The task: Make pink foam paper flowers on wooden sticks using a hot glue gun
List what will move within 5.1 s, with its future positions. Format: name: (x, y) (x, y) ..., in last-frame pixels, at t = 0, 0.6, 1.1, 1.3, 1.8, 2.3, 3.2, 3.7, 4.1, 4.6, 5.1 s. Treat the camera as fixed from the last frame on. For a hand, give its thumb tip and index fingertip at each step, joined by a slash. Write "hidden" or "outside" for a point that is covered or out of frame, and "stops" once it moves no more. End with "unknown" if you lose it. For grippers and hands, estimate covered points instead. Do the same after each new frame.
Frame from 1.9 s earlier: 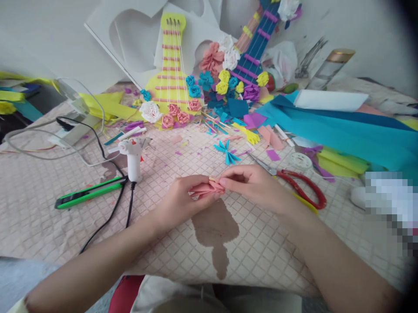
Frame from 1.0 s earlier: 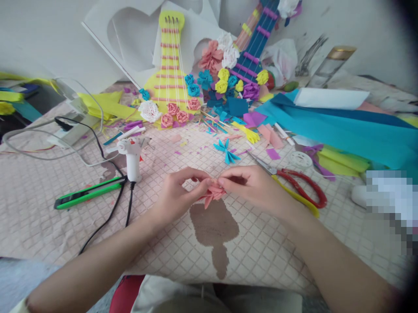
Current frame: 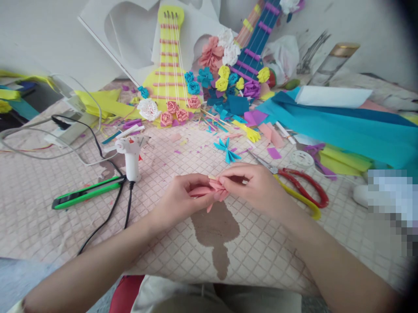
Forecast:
pink foam paper flower: (211, 191) (211, 192) (208, 190) (207, 188) (200, 181) (197, 177) (197, 177) (192, 168) (195, 175) (192, 176) (190, 179)
wooden stick: (215, 182) (216, 184) (216, 185) (216, 185) (213, 179) (217, 177) (218, 178) (222, 170) (219, 173) (239, 178) (246, 202)
left hand: (223, 197)/(222, 192) (225, 198)/(222, 194) (221, 196)/(219, 190) (220, 194)/(219, 187) (215, 186)/(213, 180) (211, 180)/(208, 175) (211, 181)/(207, 174) (205, 171)/(202, 165) (203, 173)/(200, 159) (189, 163)/(189, 153) (224, 197)/(227, 203)
right hand: (224, 181)/(219, 191) (219, 187)/(217, 190) (219, 191)/(218, 190) (219, 192)/(219, 189) (218, 185)/(218, 183) (220, 181)/(218, 167) (220, 182)/(219, 171) (226, 175)/(227, 166) (226, 177)/(223, 171) (227, 169)/(229, 164) (226, 177)/(233, 166)

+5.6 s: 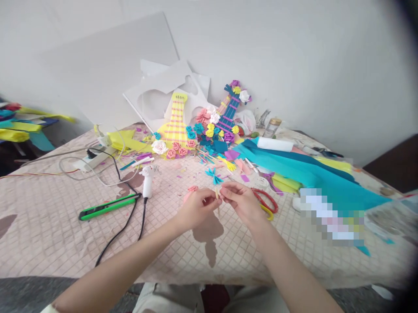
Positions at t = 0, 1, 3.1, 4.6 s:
pink foam paper flower: (193, 190) (189, 194) (207, 194) (211, 182)
left hand: (220, 202)/(216, 208) (184, 188)/(187, 193) (201, 194)/(202, 196) (204, 184)/(206, 182)
right hand: (223, 190)/(225, 186) (206, 187)/(205, 191) unknown

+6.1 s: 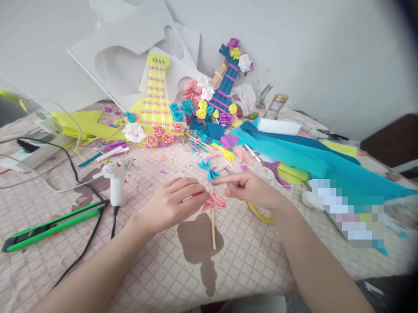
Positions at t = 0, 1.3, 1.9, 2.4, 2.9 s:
pink foam paper flower: (213, 202) hidden (188, 194) stops
right hand: (221, 192)/(212, 186) (261, 144)/(228, 149) (235, 158)/(196, 172) (244, 152)/(224, 157) (233, 160)/(223, 162)

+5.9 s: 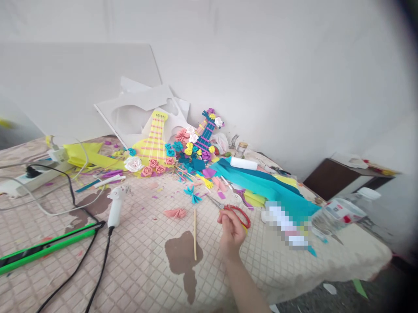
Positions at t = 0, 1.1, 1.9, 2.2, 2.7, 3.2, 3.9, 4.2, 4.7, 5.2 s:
pink foam paper flower: (176, 213) (176, 213) (185, 208) (187, 212) (189, 213) (187, 203) (192, 209) (186, 200) (182, 212) (175, 203)
right hand: (225, 217)/(220, 215) (188, 201)/(183, 200) (193, 204)/(185, 202) (190, 204)/(183, 204) (190, 205)/(186, 211) (198, 198)/(193, 204) (198, 201)/(201, 199) (194, 204)/(195, 203) (190, 207)/(187, 206) (190, 206)/(187, 207)

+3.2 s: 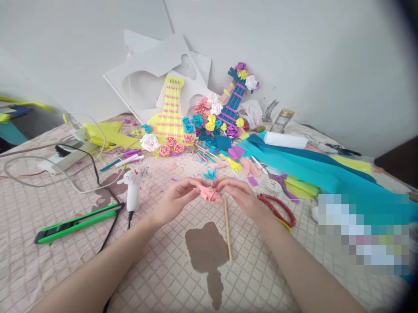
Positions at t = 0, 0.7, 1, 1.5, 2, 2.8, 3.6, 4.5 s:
pink foam paper flower: (209, 192) (217, 200) (209, 188) (203, 200) (194, 189) (200, 189) (205, 192) (206, 195)
left hand: (203, 190)/(205, 192) (195, 198)/(206, 199) (193, 187)/(208, 189) (214, 202)/(213, 197) (200, 185)/(199, 182) (202, 185)/(202, 181) (207, 198)/(209, 189) (209, 202)/(211, 190)
right hand: (224, 187)/(218, 195) (226, 193)/(229, 190) (219, 195)/(221, 194) (213, 197)/(210, 196) (213, 197)/(210, 197) (212, 197)/(209, 197) (209, 198)/(209, 190) (213, 199)/(212, 195)

